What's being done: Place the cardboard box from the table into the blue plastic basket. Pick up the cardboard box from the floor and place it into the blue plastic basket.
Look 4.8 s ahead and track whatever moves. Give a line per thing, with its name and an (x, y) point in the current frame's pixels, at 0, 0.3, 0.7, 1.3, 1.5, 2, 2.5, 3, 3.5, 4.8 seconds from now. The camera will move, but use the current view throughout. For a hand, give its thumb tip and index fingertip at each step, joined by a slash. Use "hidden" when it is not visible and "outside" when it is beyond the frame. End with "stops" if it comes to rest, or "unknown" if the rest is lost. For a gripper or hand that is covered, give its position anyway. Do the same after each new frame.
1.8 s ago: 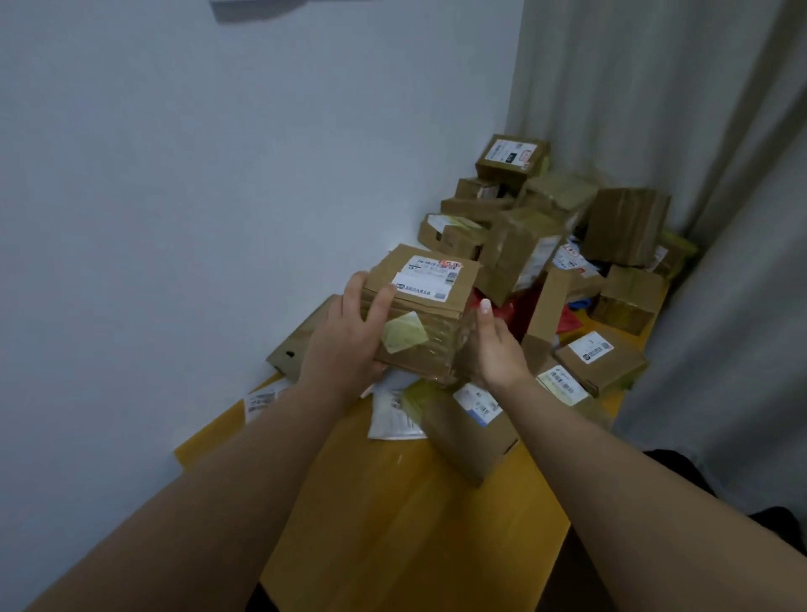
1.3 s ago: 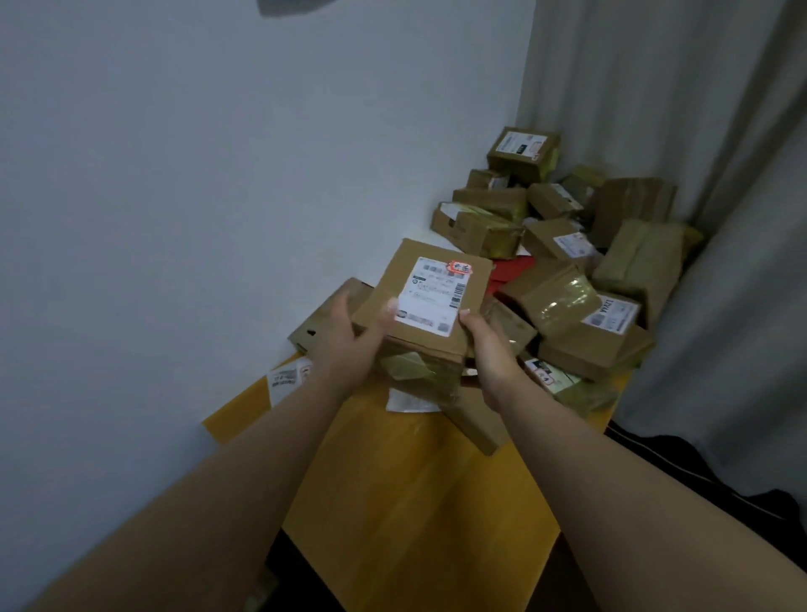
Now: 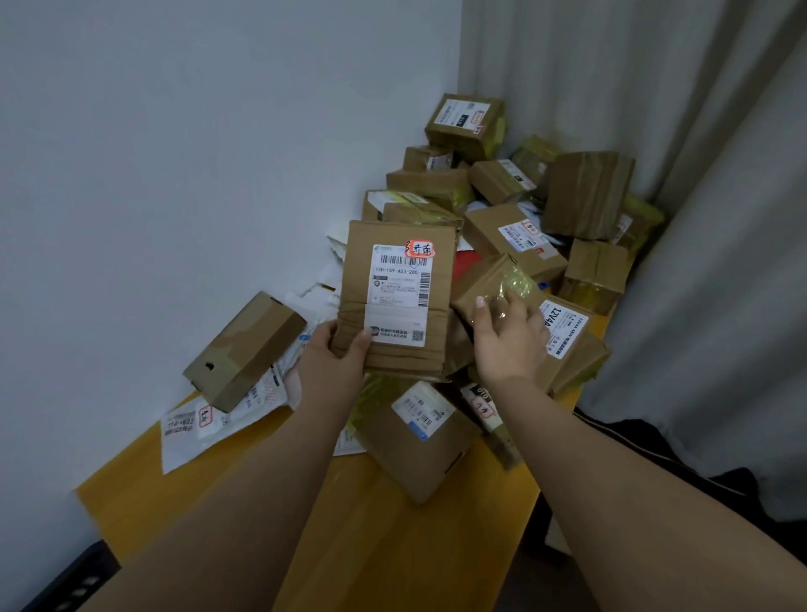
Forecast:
creased cardboard box with white label: (397, 299) (363, 307) (229, 379) outside outside outside outside outside outside hidden
left hand: (370, 325)/(353, 319) (326, 347)/(310, 335) (167, 446)/(155, 419) outside outside outside outside outside outside outside
right hand: (481, 299)/(508, 289) (394, 309)/(404, 297) (272, 391)/(262, 382) outside/(31, 550) outside outside outside outside outside outside

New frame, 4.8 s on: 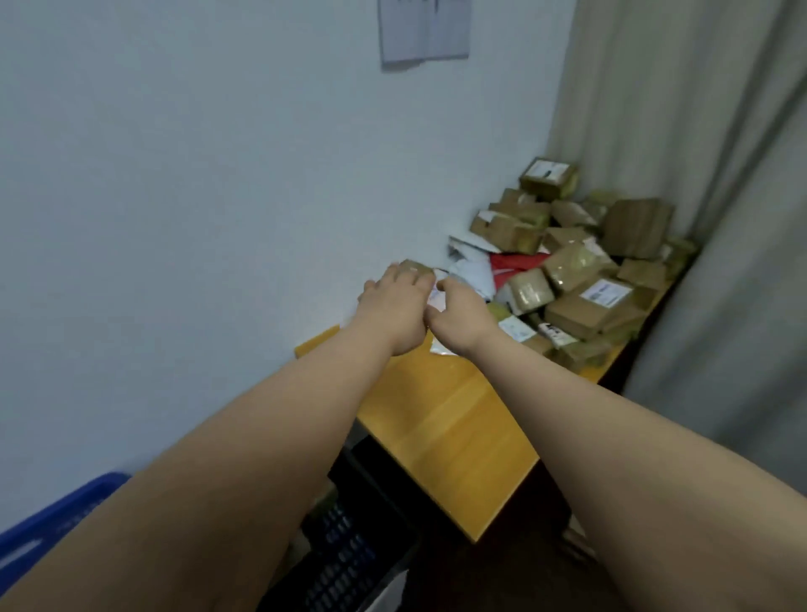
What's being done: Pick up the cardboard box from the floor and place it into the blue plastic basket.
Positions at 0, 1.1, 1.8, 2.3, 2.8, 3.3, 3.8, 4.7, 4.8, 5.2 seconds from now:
cardboard box with clear tape and tilted red sticker: (577, 538) (577, 538) (577, 538) (579, 533) (581, 523) (651, 450) (723, 338) (729, 259) (712, 256) (609, 253)
left hand: (416, 309)/(427, 273) (738, 359)/(752, 337) (660, 447)/(653, 428) (602, 495)/(591, 479) (595, 494)/(581, 480) (669, 412)/(650, 400) (724, 317)/(707, 307) (733, 270)/(714, 263) (713, 271)/(697, 264) (612, 267)/(598, 266)
right hand: (424, 304)/(439, 286) (782, 363)/(791, 354) (692, 463)/(694, 463) (616, 508)/(624, 511) (611, 500)/(625, 502) (690, 414)/(702, 423) (786, 316)/(784, 324) (784, 276)/(783, 275) (771, 267)/(767, 271) (666, 255)/(658, 267)

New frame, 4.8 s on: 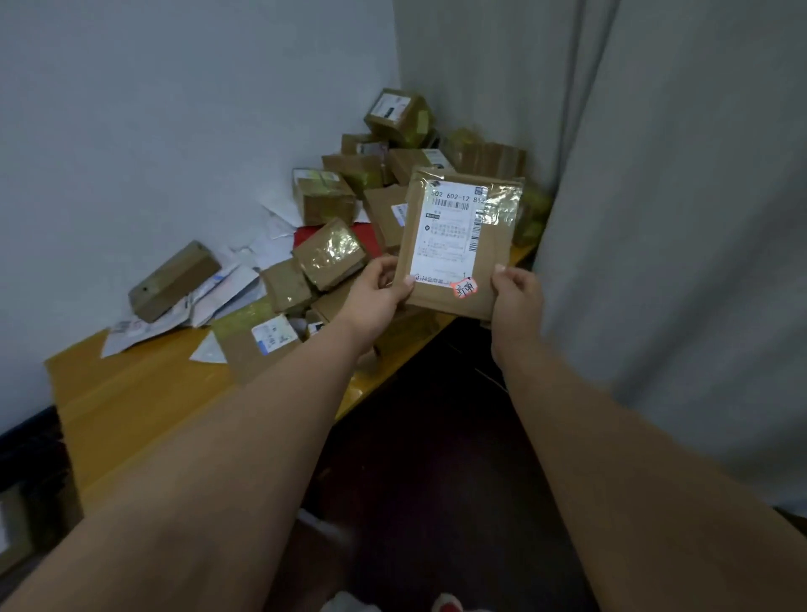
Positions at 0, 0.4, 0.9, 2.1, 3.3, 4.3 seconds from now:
cardboard box with clear tape and tilted red sticker: (459, 244) (262, 260) outside outside outside outside
left hand: (411, 279)/(405, 264) (186, 301)/(201, 292) outside outside outside outside
right hand: (494, 268)/(497, 271) (294, 271)/(298, 286) outside outside outside outside

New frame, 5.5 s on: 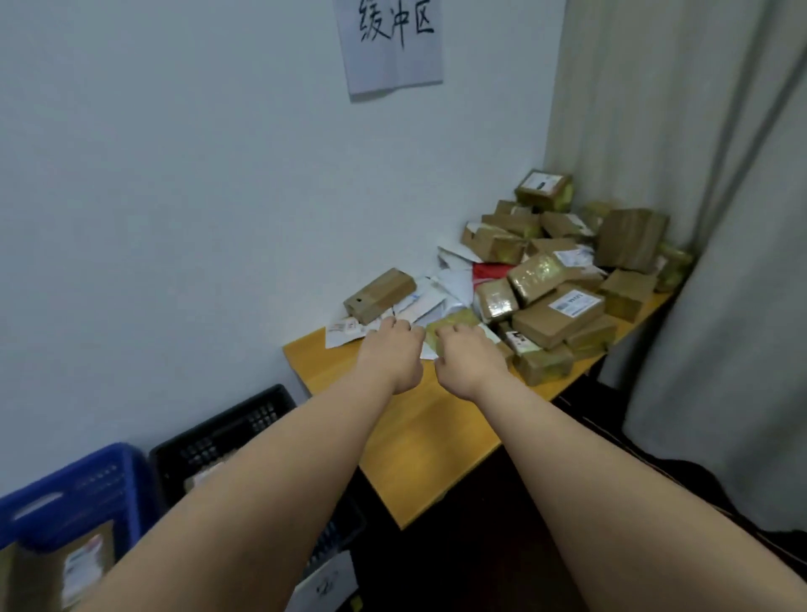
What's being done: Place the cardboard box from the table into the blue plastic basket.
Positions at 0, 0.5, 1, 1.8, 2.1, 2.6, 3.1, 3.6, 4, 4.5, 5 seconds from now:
cardboard box with yellow tape and blue-white label: (464, 331) (464, 331) (468, 335) (436, 332) (404, 332) (424, 327) (425, 297) (418, 354) (312, 395) (74, 560) (26, 604)
left hand: (419, 357)/(416, 329) (450, 354)/(447, 343) (466, 376)/(468, 348) (449, 343)/(425, 353) (405, 335)/(383, 338) (401, 346)/(396, 316) (400, 322)/(393, 286) (416, 405)/(393, 360) (261, 406)/(269, 408) outside outside
right hand: (439, 355)/(439, 329) (491, 357)/(498, 350) (496, 356)/(504, 340) (479, 351)/(469, 343) (453, 359)/(440, 349) (448, 332)/(463, 301) (450, 310)/(465, 278) (407, 346)/(432, 357) (337, 372)/(345, 367) (77, 538)/(147, 512) (28, 584)/(89, 556)

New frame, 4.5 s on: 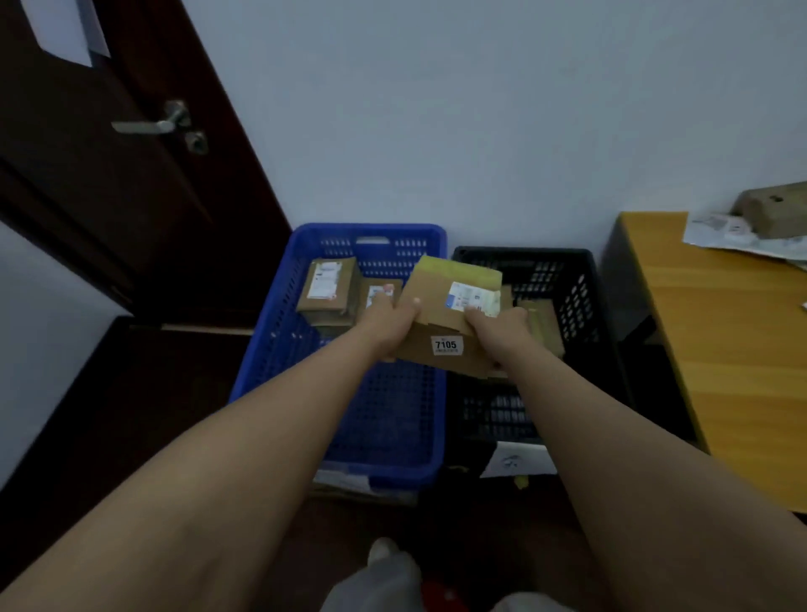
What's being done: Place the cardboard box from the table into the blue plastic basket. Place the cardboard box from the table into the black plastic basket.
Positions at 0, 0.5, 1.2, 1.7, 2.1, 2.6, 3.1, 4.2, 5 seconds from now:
cardboard box with yellow tape and blue-white label: (448, 315) (391, 318) (386, 282) (380, 293) stops
left hand: (416, 296)/(393, 304) (369, 305)/(356, 322) (364, 301)/(353, 293) (351, 313)/(351, 305) (356, 301)/(354, 291) (409, 278)/(418, 260) (580, 329)/(604, 297) outside outside
right hand: (465, 302)/(501, 313) (397, 305)/(425, 309) (389, 302)/(410, 290) (382, 316)/(404, 293) (393, 309)/(411, 292) (425, 294)/(448, 278) (609, 351)/(647, 327) outside outside

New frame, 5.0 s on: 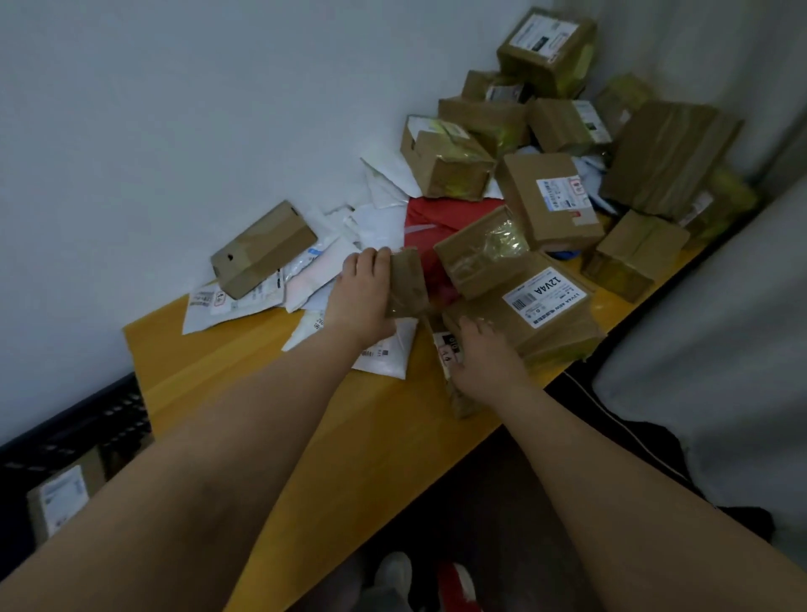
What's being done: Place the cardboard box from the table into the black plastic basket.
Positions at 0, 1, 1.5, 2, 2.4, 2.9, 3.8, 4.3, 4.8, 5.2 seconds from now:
small taped cardboard box with 010 label: (401, 283) (193, 252) (123, 228) (85, 247) outside outside (110, 458) (121, 461) (98, 468) (10, 500)
left hand: (392, 319)/(385, 251) (91, 278)/(141, 272) (49, 293)/(22, 224) (4, 316)/outside outside outside (86, 501)/(94, 478) (119, 495)/(117, 481) (84, 508)/(85, 497) outside/(7, 492)
right hand: (448, 357)/(463, 315) (227, 272)/(198, 266) (113, 248)/(160, 233) (92, 259)/(123, 259) outside/(24, 353) outside (119, 487)/(142, 458) (121, 487)/(142, 455) (117, 485)/(139, 457) (51, 501)/(86, 466)

